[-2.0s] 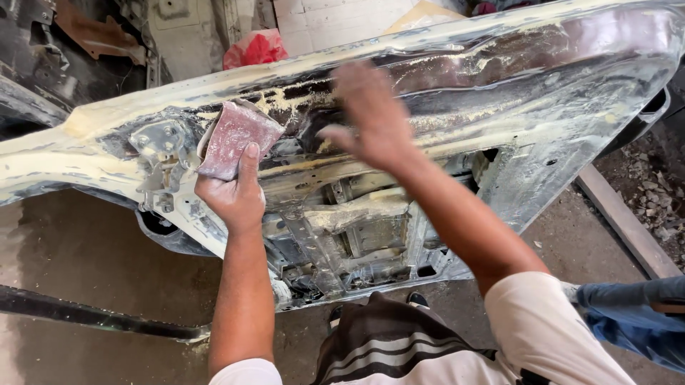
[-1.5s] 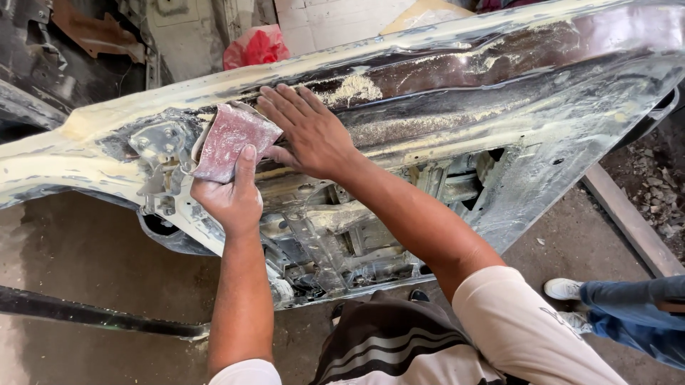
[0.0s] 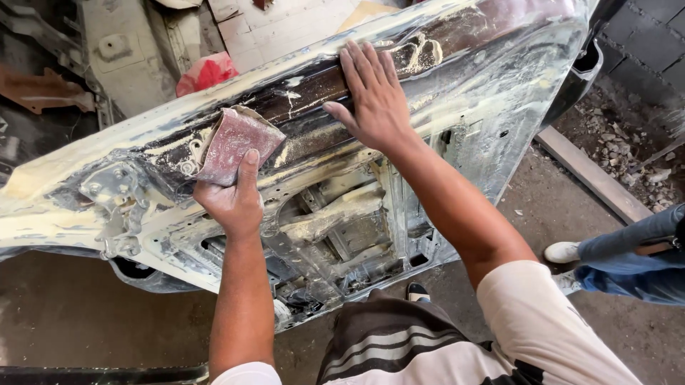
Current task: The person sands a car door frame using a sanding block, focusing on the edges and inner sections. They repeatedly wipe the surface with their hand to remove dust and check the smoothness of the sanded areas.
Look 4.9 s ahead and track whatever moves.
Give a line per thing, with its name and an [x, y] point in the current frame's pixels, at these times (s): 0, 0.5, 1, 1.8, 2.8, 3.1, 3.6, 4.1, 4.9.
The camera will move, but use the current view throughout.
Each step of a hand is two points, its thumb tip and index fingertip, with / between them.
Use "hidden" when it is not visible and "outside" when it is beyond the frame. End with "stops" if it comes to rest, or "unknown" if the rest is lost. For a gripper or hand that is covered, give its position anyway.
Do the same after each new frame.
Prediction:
folded reddish sandpaper block: [238, 144] [246, 140] [300, 109] [353, 90] [360, 88] [339, 93] [296, 113] [265, 125] [231, 126]
left hand: [252, 152]/[232, 140] [260, 148]/[239, 130] [311, 119]/[292, 99] [367, 100]/[350, 86] [373, 99]/[358, 85] [353, 103]/[336, 87] [310, 121]/[292, 107] [280, 130]/[259, 113] [252, 145]/[232, 126]
right hand: [329, 101]/[353, 46] [402, 81]/[431, 27] [411, 86]/[425, 35] [521, 30]/outside [499, 45]/outside [544, 23]/outside [426, 45]/outside [359, 82]/[397, 33] [269, 146]/[254, 101]

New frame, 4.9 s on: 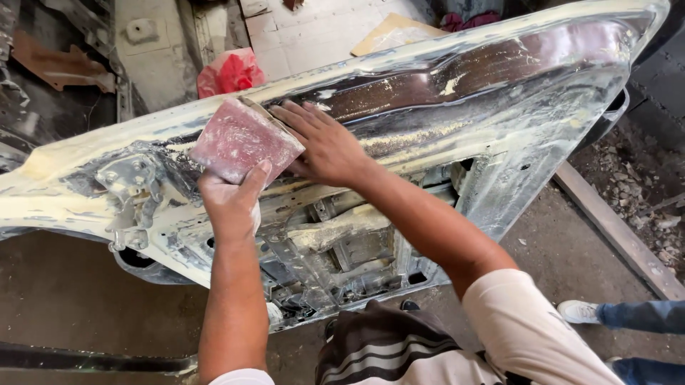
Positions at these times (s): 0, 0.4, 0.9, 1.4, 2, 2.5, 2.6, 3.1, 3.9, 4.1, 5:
folded reddish sandpaper block: [246, 142] [340, 71] [390, 61] [438, 59] [387, 74] [398, 64] [448, 60] [456, 53] [407, 72] [440, 71] [452, 63]
left hand: [264, 163]/[247, 142] [347, 70]/[338, 74] [388, 59]/[379, 55] [424, 47]/[416, 49] [397, 58]/[382, 62] [410, 58]/[392, 59] [419, 45]/[426, 51] [445, 39]/[430, 48] [414, 59]/[396, 64] [425, 54]/[418, 63] [424, 49]/[422, 49]
right hand: [281, 161]/[271, 116] [426, 64]/[461, 13] [441, 71]/[468, 29] [450, 69]/[470, 36] [444, 71]/[474, 34] [449, 71]/[490, 3] [455, 69]/[487, 2] [457, 69]/outside [453, 68]/outside [462, 61]/outside [462, 64]/[485, 14]

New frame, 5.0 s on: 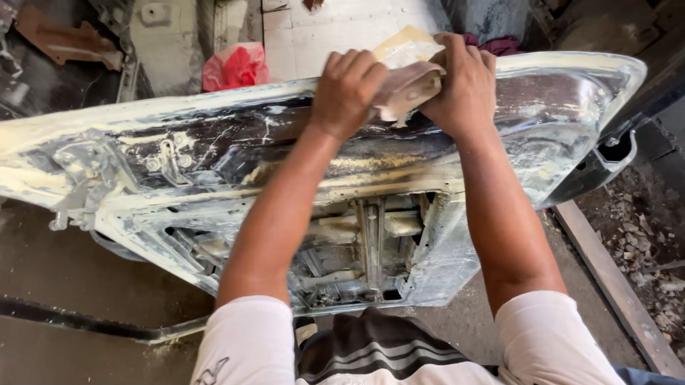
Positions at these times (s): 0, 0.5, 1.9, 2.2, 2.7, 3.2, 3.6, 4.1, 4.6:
folded reddish sandpaper block: [406, 91] [404, 94] [212, 108] [316, 99] [327, 102] [292, 101] [227, 124] [252, 126] [268, 119]
left hand: [380, 72]/[375, 74] [376, 74]/[376, 77] [222, 102]/[203, 103] [304, 94]/[289, 89] [297, 93]/[292, 87] [275, 93]/[260, 94] [219, 112]/[211, 106] [245, 121]/[244, 108] [262, 120]/[258, 99]
right hand: [413, 93]/[432, 48] [408, 92]/[428, 49] [334, 106]/[365, 74] [328, 107]/[349, 82] [330, 107]/[349, 84] [311, 111]/[345, 77] [312, 108]/[347, 75] stops

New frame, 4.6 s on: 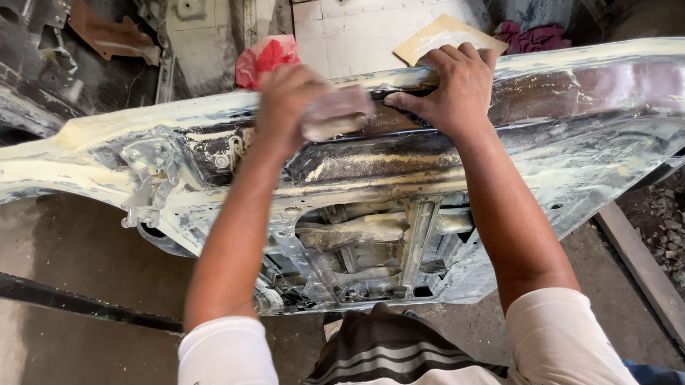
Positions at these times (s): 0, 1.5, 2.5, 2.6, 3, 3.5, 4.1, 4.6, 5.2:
folded reddish sandpaper block: [336, 113] [279, 128] [342, 109] [396, 112] [195, 143] [172, 167] [190, 164] [205, 162] [303, 163]
left hand: [329, 114]/[330, 93] [271, 121]/[273, 109] [326, 116]/[331, 98] [358, 104]/[372, 95] [212, 140]/[199, 122] [191, 154]/[184, 145] [213, 154]/[210, 147] [226, 152]/[217, 149] [327, 152]/[320, 146]
right hand: [389, 101]/[425, 70] [385, 112]/[419, 66] [386, 115]/[417, 69] [386, 101]/[415, 70] [380, 108]/[410, 52] [237, 167]/[239, 107] [304, 115]/[331, 78] [433, 89]/[462, 74] [439, 122]/[470, 64]

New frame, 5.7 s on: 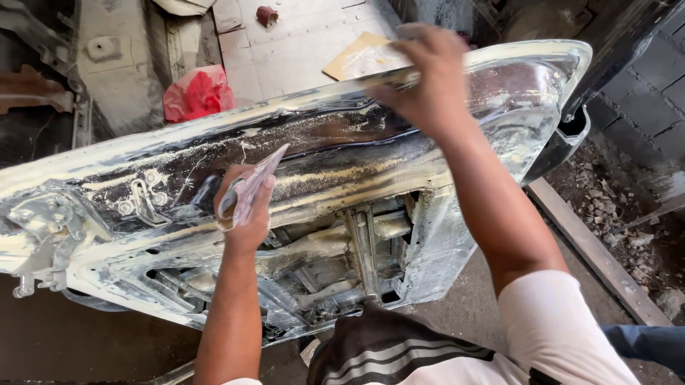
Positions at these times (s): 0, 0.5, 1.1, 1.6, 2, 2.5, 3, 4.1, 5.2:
folded reddish sandpaper block: [247, 189] [267, 183] [268, 181] [267, 183] [263, 182] [260, 181] [266, 177] [268, 178] [356, 137]
left hand: [269, 179]/[259, 175] [287, 173]/[279, 167] [289, 172]/[280, 165] [288, 173]/[279, 167] [286, 173]/[275, 166] [282, 174]/[271, 163] [288, 170]/[281, 163] [289, 169]/[281, 164] [350, 159]/[337, 139]
right hand: [371, 92]/[391, 51] [299, 107]/[316, 93] [367, 93]/[381, 77] [429, 74]/[438, 63] [484, 56]/[489, 49] [558, 42]/[563, 35] [472, 50]/[504, 12] [391, 134]/[397, 78] [369, 147]/[371, 135]

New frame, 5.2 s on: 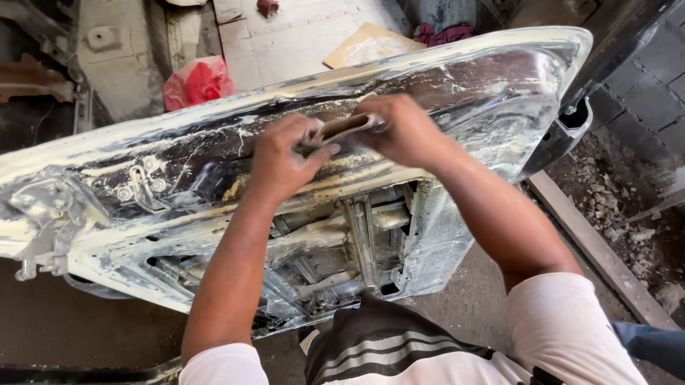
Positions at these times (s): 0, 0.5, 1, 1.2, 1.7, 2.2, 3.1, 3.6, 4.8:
folded reddish sandpaper block: [342, 129] [359, 62] [324, 91] [309, 93] [325, 86] [330, 87] [274, 104] [385, 75] [288, 90]
left hand: [336, 151]/[324, 131] [258, 112]/[215, 94] [257, 112]/[216, 101] [255, 114]/[216, 98] [251, 112]/[214, 98] [244, 111]/[219, 99] [241, 112]/[218, 99] [243, 111]/[217, 96] [166, 135]/[138, 111]
right hand: [356, 139]/[358, 127] [350, 74]/[347, 59] [331, 75]/[342, 74] [316, 76]/[324, 74] [325, 78]/[334, 77] [347, 70]/[344, 76] [299, 86]/[289, 82] [383, 63]/[393, 65] [307, 86]/[301, 81]

